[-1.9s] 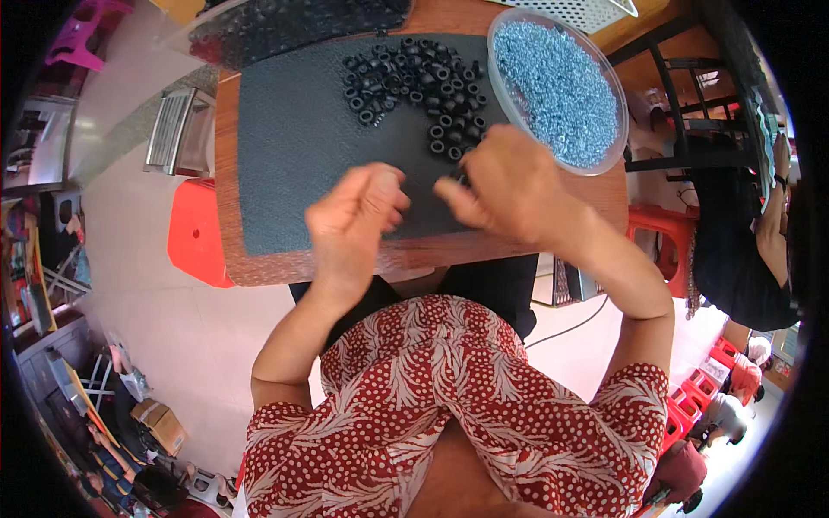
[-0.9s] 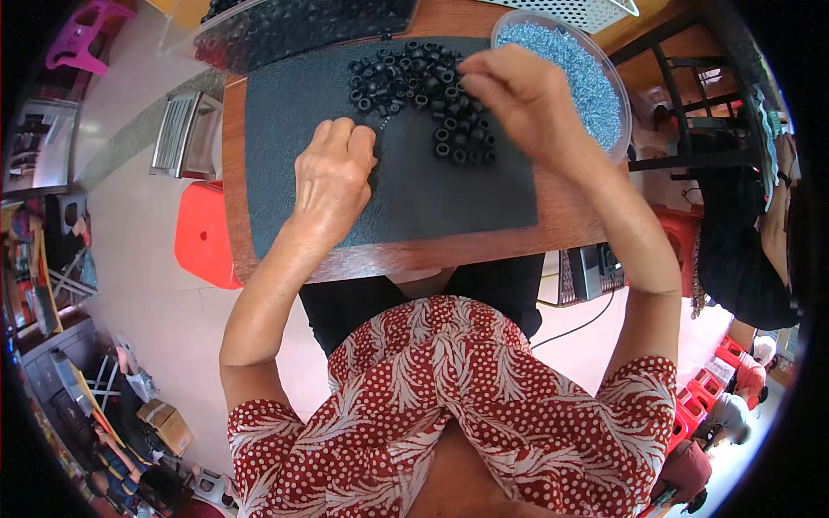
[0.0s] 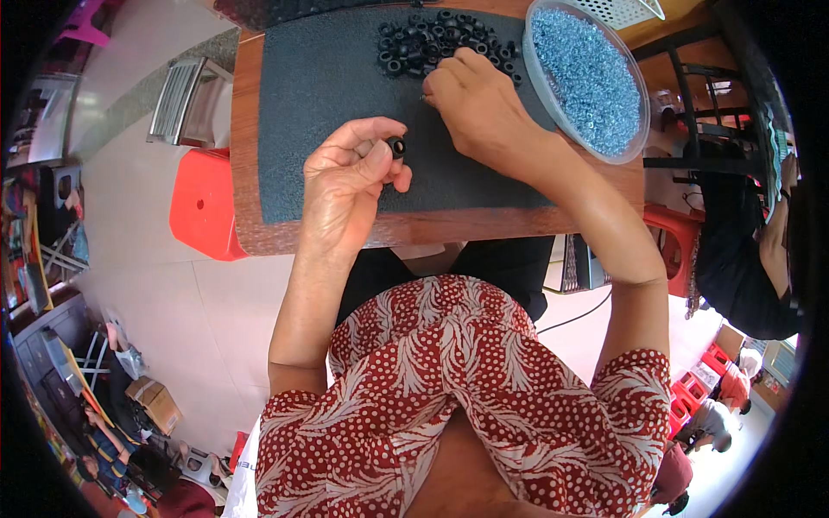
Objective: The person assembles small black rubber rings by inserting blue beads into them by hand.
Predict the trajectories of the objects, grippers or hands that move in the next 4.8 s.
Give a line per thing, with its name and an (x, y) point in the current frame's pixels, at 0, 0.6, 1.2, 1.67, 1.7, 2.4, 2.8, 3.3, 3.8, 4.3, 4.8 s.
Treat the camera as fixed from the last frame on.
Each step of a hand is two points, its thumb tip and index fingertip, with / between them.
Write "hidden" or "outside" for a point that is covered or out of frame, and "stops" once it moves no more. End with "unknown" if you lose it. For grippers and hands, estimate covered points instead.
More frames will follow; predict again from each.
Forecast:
black rubber ring: (396, 146) (430, 148) (445, 156) (437, 154) (434, 153) (422, 147) (426, 145) (424, 146) (424, 153) (438, 163) (443, 167)
small black plug: hidden hidden hidden hidden hidden hidden (442, 134) (445, 142) (448, 152) (451, 163) (452, 165)
left hand: (387, 140)/(395, 125) (427, 147)/(425, 125) (450, 157)/(450, 135) (435, 154)/(440, 142) (431, 153)/(437, 141) (417, 148)/(427, 134) (419, 144)/(430, 132) (434, 156)/(425, 130) (438, 165)/(424, 138) (437, 172)/(434, 144) (443, 176)/(446, 149)
right hand: (444, 107)/(441, 96) (449, 153)/(456, 145) (453, 146)/(462, 166) (497, 131)/(503, 134) (507, 122)/(514, 121) (456, 90)/(452, 79) (448, 114)/(445, 125) (442, 131)/(440, 137) (449, 149)/(444, 140) (468, 154)/(459, 147) (467, 155)/(466, 154)

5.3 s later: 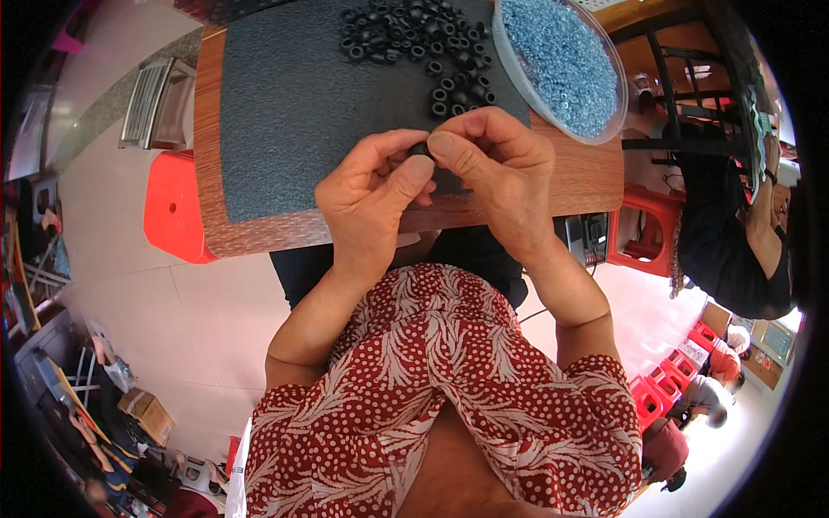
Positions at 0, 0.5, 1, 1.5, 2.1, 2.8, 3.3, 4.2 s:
black rubber ring: (420, 152) (421, 156) (422, 158) (422, 161) (423, 163) (431, 168) (436, 168) (435, 174)
left hand: (421, 158)/(420, 136) (419, 162)/(420, 137) (419, 164)/(422, 141) (420, 165)/(426, 144) (420, 168)/(423, 145) (425, 168)/(432, 156) (424, 164)/(435, 167) (417, 165)/(437, 179)
right hand: (441, 142)/(441, 140) (447, 151)/(443, 144) (450, 147)/(443, 144) (445, 149)/(445, 145) (447, 171)/(450, 157) (445, 178)/(448, 159) (450, 193)/(459, 154) (439, 187)/(463, 172)

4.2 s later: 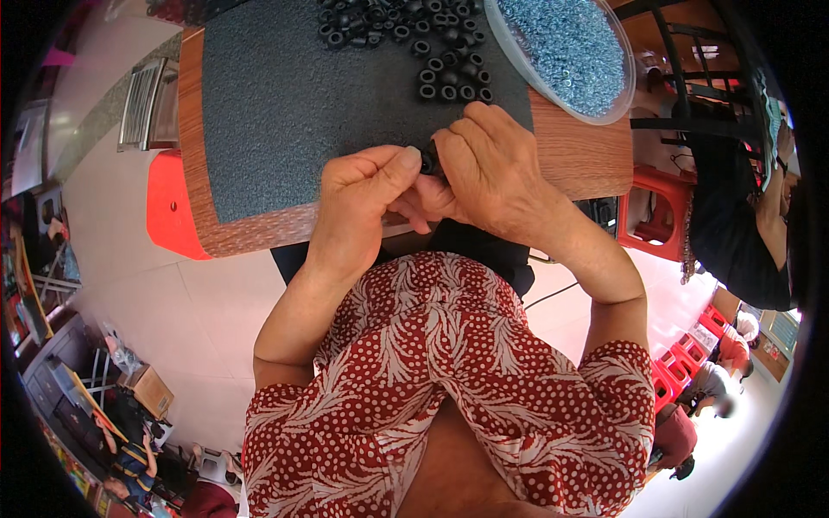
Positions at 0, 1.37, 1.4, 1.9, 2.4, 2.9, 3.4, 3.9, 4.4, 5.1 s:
left hand: (406, 152)/(430, 166) (316, 57)/(315, 44) (311, 44)/(306, 29) outside (356, 27)/(373, 11) outside outside outside (367, 1)/outside (301, 49)/(306, 36)
right hand: (433, 174)/(457, 158) outside outside outside (432, 44)/(421, 29) (423, 11)/outside outside (480, 25)/(478, 22) (451, 11)/(438, 6) (375, 72)/(371, 56)

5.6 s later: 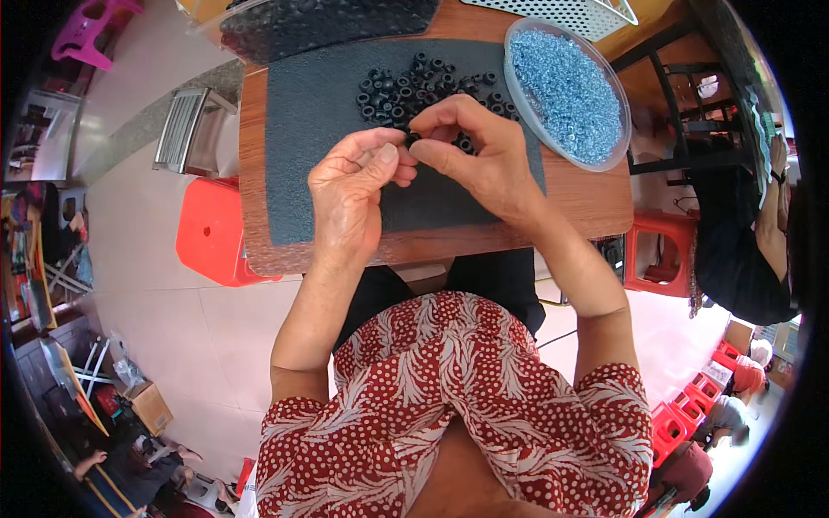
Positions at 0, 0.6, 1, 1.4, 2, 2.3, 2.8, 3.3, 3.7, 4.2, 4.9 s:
black rubber ring: (412, 140) (427, 158) (430, 178) (426, 187) (420, 193) (422, 201) (417, 207) (431, 211) (432, 210) (439, 191) (438, 211)
small blue bead: hidden hidden hidden hidden hidden hidden hidden hidden hidden (458, 185) (423, 198)
left hand: (393, 146)/(398, 132) (421, 164)/(414, 139) (427, 181)/(428, 160) (414, 185)/(423, 174) (412, 193)/(427, 182) (419, 200)/(424, 191) (415, 209)/(421, 200) (429, 213)/(435, 196) (429, 208)/(436, 196) (437, 194)/(443, 177) (436, 214)/(443, 195)
right hand: (421, 153)/(423, 128) (441, 171)/(440, 151) (447, 188)/(445, 168) (450, 190)/(445, 177) (456, 214)/(442, 193) (492, 182)/(488, 159) (565, 135)/(567, 123) (533, 101)/(531, 98) (536, 106)/(537, 99) (472, 189)/(472, 170) (448, 213)/(466, 202)

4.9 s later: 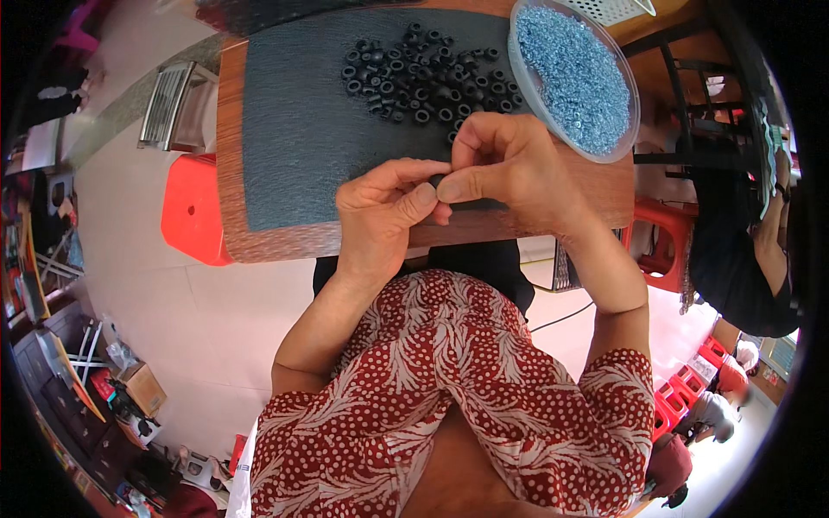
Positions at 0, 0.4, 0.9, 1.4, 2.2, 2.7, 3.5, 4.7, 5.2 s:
black rubber ring: (437, 183) (397, 174) (382, 167) (381, 165) (427, 159) (446, 164) (459, 168) stops
small black plug: hidden hidden hidden hidden (440, 158) (459, 163) hidden hidden (468, 166)
small blue bead: (421, 168) (400, 175) (385, 168) (385, 167) hidden hidden hidden hidden hidden
left hand: (434, 187)/(443, 166) (389, 175)/(404, 158) (372, 168)/(385, 150) (368, 167)/(382, 149) (416, 162)/(426, 139) (440, 168)/(449, 144) (453, 166)/(462, 152) (449, 167)/(464, 155) (440, 165)/(462, 154)
right hand: (448, 185)/(468, 174) (414, 120)/(418, 111) (397, 134)/(400, 120) (399, 132)/(392, 118) (453, 164)/(449, 148) (472, 164)/(466, 150) unknown

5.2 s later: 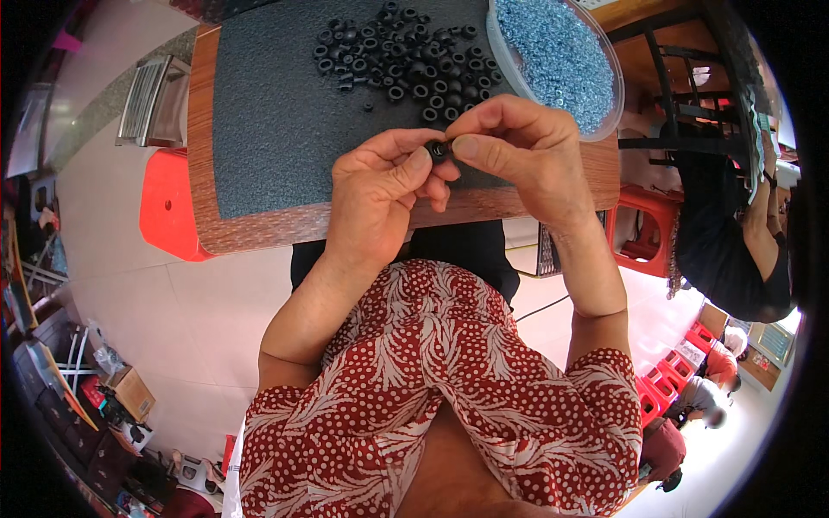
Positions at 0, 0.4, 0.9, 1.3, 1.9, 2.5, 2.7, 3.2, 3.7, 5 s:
left hand: (418, 147)/(442, 135) (427, 150)/(439, 133) (429, 147)/(436, 127) (429, 155)/(437, 135) (428, 158)/(436, 140) (436, 157)/(441, 145) (437, 161)/(441, 136) (437, 163)/(436, 140) (437, 152)/(440, 146) (421, 157)/(442, 176)
right hand: (464, 143)/(460, 131) (460, 143)/(455, 133) (461, 146)/(455, 134) (453, 156)/(449, 144) (455, 156)/(458, 147) (457, 156)/(454, 145) (461, 153)/(459, 140) (458, 156)/(455, 144) (455, 161)/(450, 146) (442, 177)/(470, 171)

